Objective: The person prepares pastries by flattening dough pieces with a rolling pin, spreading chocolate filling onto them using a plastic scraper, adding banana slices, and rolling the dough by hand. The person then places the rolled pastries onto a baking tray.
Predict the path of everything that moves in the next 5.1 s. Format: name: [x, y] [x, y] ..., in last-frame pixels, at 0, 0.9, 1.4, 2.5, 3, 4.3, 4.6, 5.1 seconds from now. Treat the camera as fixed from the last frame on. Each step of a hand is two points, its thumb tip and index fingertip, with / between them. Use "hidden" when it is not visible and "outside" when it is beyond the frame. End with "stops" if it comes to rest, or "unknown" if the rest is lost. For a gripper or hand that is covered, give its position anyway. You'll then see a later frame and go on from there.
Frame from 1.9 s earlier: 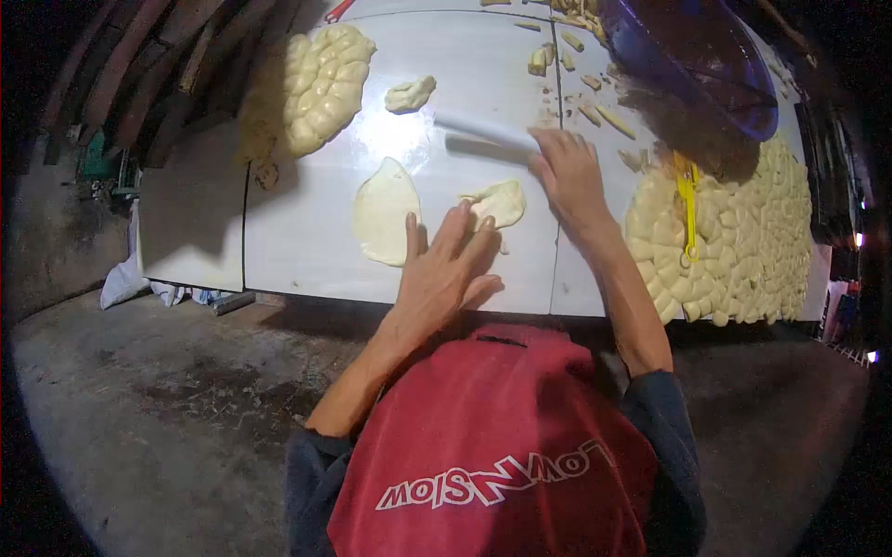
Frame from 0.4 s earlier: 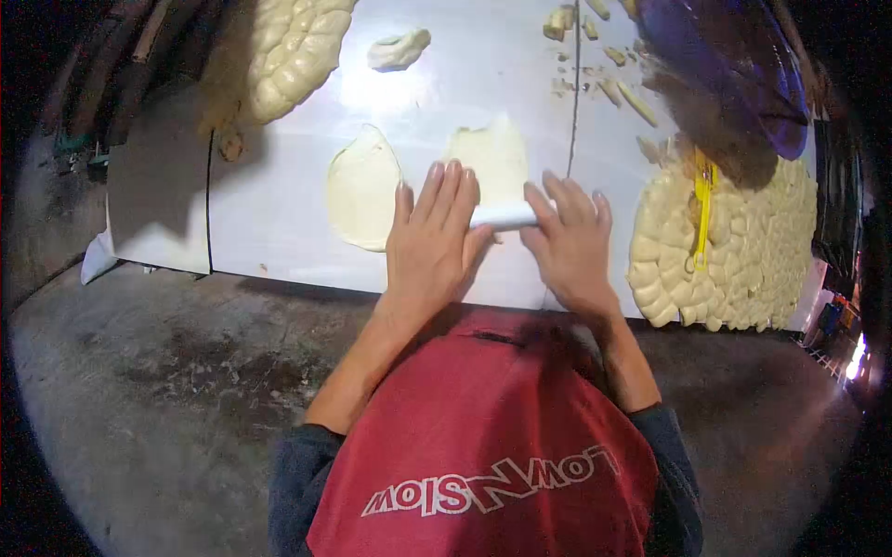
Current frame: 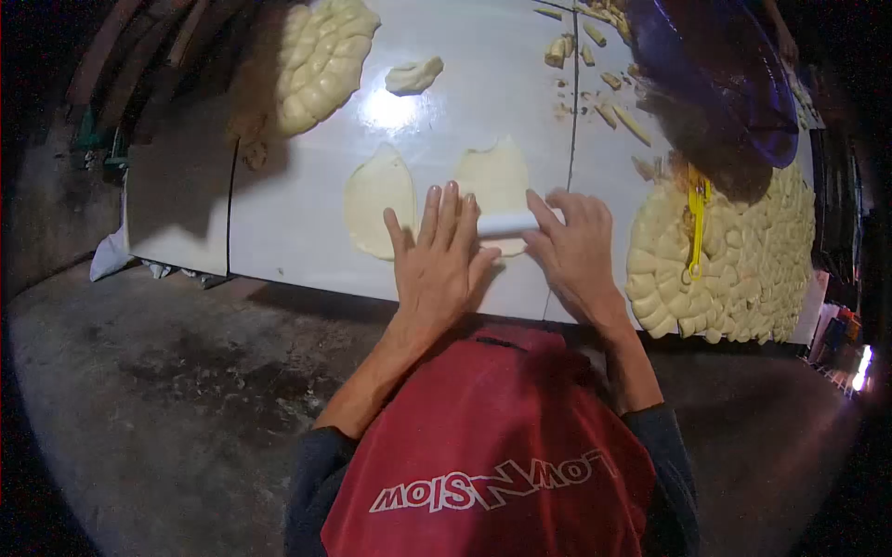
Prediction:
white rolling pin: [502, 223] [461, 135] [375, 159] [589, 156] stops
yellow plastic scraper: [697, 216] [697, 216] [697, 216] [697, 215] [758, 105] [697, 80] [705, 74] [555, 200]
left hand: [494, 248]/[468, 192] [327, 119]/[319, 85] [355, 113]/[330, 81] [370, 247]/[337, 203] [356, 249]/[317, 219] [353, 251]/[317, 218] stops
right hand: [526, 239]/[533, 194] [500, 164]/[499, 128] [374, 148]/[373, 102] [699, 234]/[712, 223] [780, 140]/[778, 127] [715, 84]/[704, 81] [729, 82]/[713, 79] [590, 203]/[582, 184]

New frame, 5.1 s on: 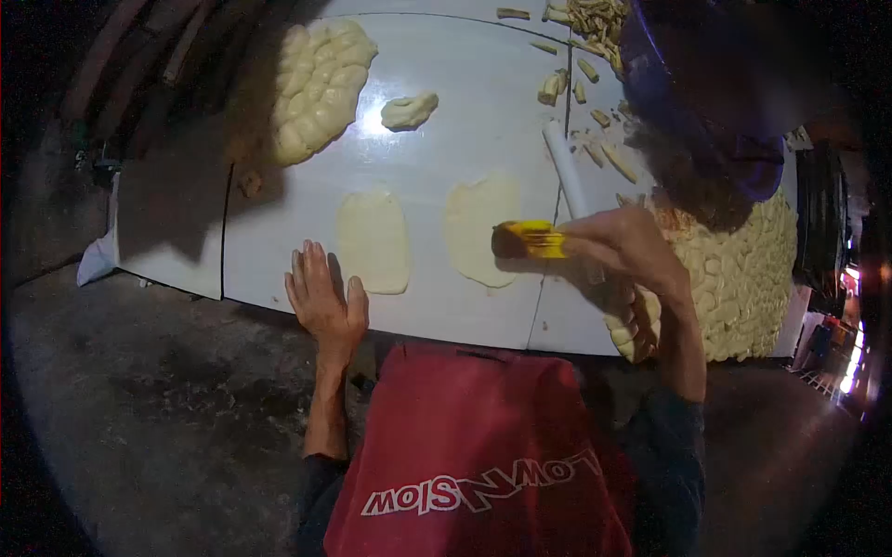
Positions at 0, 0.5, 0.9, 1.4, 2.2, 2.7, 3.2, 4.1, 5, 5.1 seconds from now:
yellow plastic scraper: [541, 240] [524, 243] [516, 253] [590, 230] [701, 111] [714, 109] [412, 243] [377, 251] [629, 188] [724, 163]
right hand: [573, 246]/[567, 227] [563, 266]/[560, 246] [556, 275]/[556, 255] [611, 245]/[603, 238] [700, 126]/[694, 124] [717, 122]/[704, 123] [469, 243]/[465, 228] [432, 268]/[431, 253] [629, 210]/[633, 201] [709, 193]/[716, 173]

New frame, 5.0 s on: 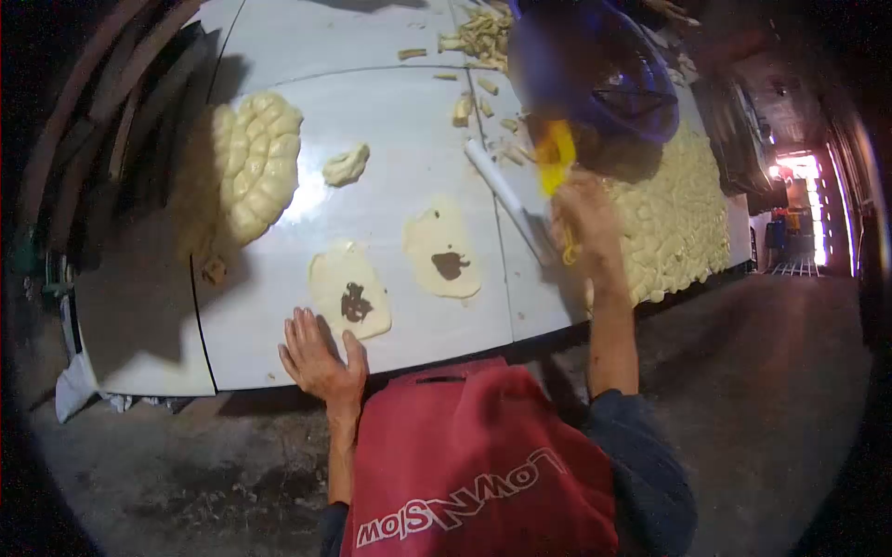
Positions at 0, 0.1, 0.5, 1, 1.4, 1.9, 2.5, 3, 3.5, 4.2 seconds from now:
yellow plastic scraper: [556, 170] [621, 124] [638, 135] [582, 191] stops
handful of banana slices: hidden hidden hidden hidden hidden [488, 53] [477, 78] [478, 116] stops
banana slice: hidden hidden hidden hidden hidden hidden hidden [484, 106] [490, 112] [451, 266]
right hand: [560, 188]/[560, 180] [619, 151]/[620, 133] [654, 162]/[655, 150] [590, 204]/[597, 200] [512, 125]/[522, 110] [447, 62]/[485, 51] [468, 83]/[480, 80] [491, 106]/[492, 100] [492, 120]/[495, 115] [474, 267]/[469, 256]

